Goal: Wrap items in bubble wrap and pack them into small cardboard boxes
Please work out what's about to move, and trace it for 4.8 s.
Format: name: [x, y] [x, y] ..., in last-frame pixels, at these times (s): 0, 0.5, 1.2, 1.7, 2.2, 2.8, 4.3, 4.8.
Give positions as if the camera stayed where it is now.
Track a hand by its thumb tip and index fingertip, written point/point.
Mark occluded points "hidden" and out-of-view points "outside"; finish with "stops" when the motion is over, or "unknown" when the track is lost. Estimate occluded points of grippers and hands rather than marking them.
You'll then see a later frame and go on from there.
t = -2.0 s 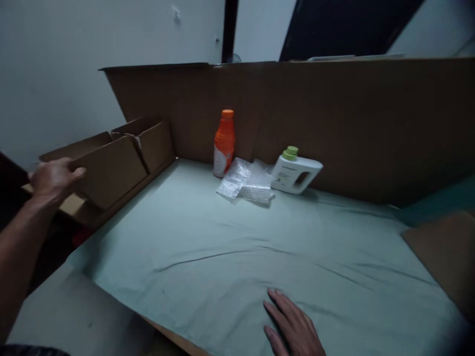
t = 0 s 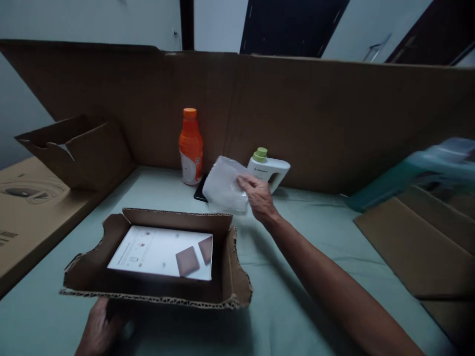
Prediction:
small cardboard box holding a white carton: [157, 262] [147, 261] [230, 220] [235, 210] stops
square bubble wrap sheet: [226, 185] [300, 292] [293, 296] [293, 296] [287, 303] [261, 310] [232, 319] [235, 323]
left hand: [127, 295]/[133, 287] [126, 297]/[126, 288] [200, 241]/[195, 224] [208, 228]/[203, 212] [256, 328]/[265, 300] [218, 308]/[211, 310] [218, 324]/[225, 297] [217, 329]/[223, 299]
right hand: [237, 176]/[232, 177] [313, 331]/[295, 304] [261, 243]/[256, 228] [261, 233]/[258, 215] [308, 274]/[308, 272] [335, 341]/[310, 313] [229, 326]/[218, 295] outside

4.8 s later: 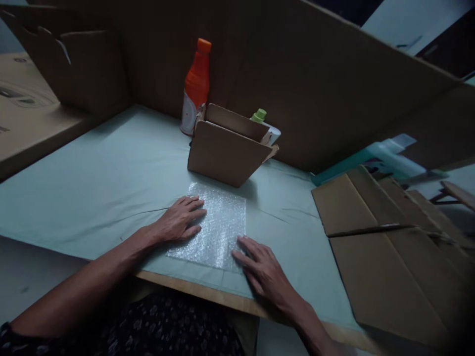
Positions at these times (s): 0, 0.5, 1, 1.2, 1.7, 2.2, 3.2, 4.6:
square bubble wrap sheet: [213, 227] [217, 218] [214, 215] [211, 215] [235, 208] [191, 224] [189, 218] [181, 220]
left hand: [200, 228]/[207, 214] [187, 223]/[191, 215] [183, 210]/[185, 197] [183, 209]/[176, 206] [198, 197]/[197, 176] [162, 259]/[184, 227] [179, 228]/[181, 225] [173, 218]/[177, 192]
right hand: [248, 264]/[232, 252] [250, 233]/[245, 223] [237, 222]/[245, 207] [237, 218]/[240, 212] [258, 226]/[273, 206] [190, 253]/[180, 238] [206, 245]/[202, 232] [191, 224]/[190, 214]

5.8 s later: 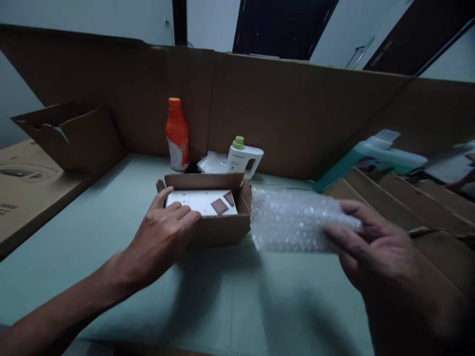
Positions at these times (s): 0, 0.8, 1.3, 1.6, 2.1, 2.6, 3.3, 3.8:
small cardboard box holding a white carton: [208, 211] [206, 215] [206, 217] [206, 217] [203, 217] [202, 216] [286, 234] [331, 212]
square bubble wrap sheet: [297, 222] [243, 198] [239, 204] [245, 205] [241, 205] [238, 197] stops
left hand: [191, 219]/[193, 228] [188, 225]/[191, 236] [190, 225]/[190, 237] [191, 224]/[190, 235] [191, 230]/[200, 218] [178, 240]/[171, 215] [243, 235]/[244, 214] [302, 246]/[306, 226]
right hand: [318, 221]/[315, 209] [242, 189]/[247, 184] [233, 200]/[238, 198] [243, 202]/[246, 202] [239, 201]/[241, 202] [234, 233]/[235, 219] [313, 273]/[316, 268] [325, 265]/[330, 249]

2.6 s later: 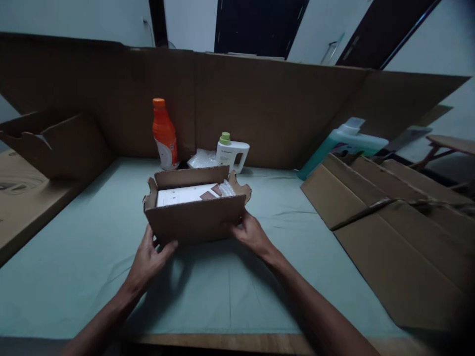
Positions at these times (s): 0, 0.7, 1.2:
small cardboard box holding a white carton: [196, 210] [276, 218] [316, 195]
left hand: [175, 234]/[166, 211] [236, 224]/[235, 204] [291, 229]/[293, 210]
right hand: [227, 222]/[227, 209] [299, 249]/[302, 245] [310, 242]/[314, 228]

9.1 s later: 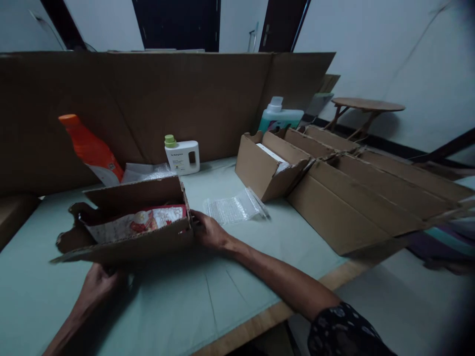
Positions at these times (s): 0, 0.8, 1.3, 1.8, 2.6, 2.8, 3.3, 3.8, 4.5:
small cardboard box holding a red and white packet: [130, 229] [149, 205] [149, 205] [149, 205] [175, 197] [191, 192] [151, 188] stops
long bubble wrap strip: [235, 209] [228, 215] [274, 314] [276, 264] [172, 272] [172, 272] [172, 272] [166, 282] [176, 324]
left hand: [125, 262]/[118, 263] [172, 275]/[174, 254] [233, 332]/[237, 289] [204, 336]/[203, 324] [157, 243]/[147, 217] [175, 249]/[158, 218] [128, 215]/[128, 201] [112, 301]/[109, 301] [152, 270]/[162, 246]
right hand: [196, 231]/[181, 211] [251, 215]/[247, 213] [330, 306]/[337, 274] [323, 208]/[342, 205] [196, 213]/[201, 203] [210, 210]/[214, 203] [174, 202]/[180, 190] [212, 260]/[212, 256] outside

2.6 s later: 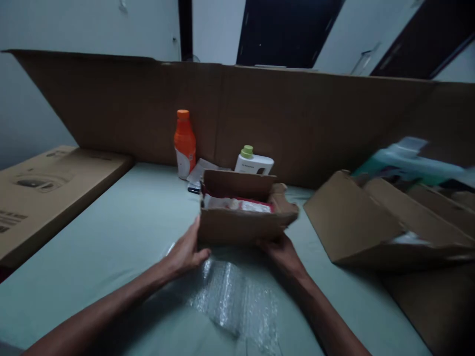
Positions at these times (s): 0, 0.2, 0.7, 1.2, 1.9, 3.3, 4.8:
small cardboard box holding a red and white packet: [243, 213] [262, 216] [222, 193] stops
long bubble wrap strip: [226, 295] [226, 295] [226, 295] [212, 298] outside [217, 300] [216, 293]
left hand: [209, 248]/[206, 216] [223, 264]/[214, 222] [192, 207]/[194, 194] [155, 277]/[152, 274] [198, 273]/[214, 255] [201, 319]/[207, 291] [198, 301]/[191, 261]
right hand: [255, 238]/[258, 228] [270, 242]/[273, 235] [233, 214]/[239, 203] [256, 302]/[257, 296] outside [232, 344]/[226, 324] [226, 299]/[218, 286]

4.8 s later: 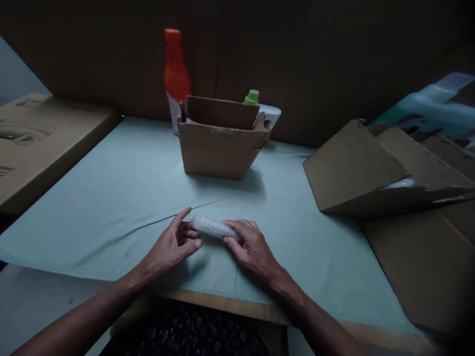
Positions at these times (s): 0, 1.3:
long bubble wrap strip: [215, 228] [218, 137]
left hand: [199, 236]/[192, 208] [201, 150]/[208, 150]
right hand: [224, 236]/[217, 226] [228, 136]/[227, 140]

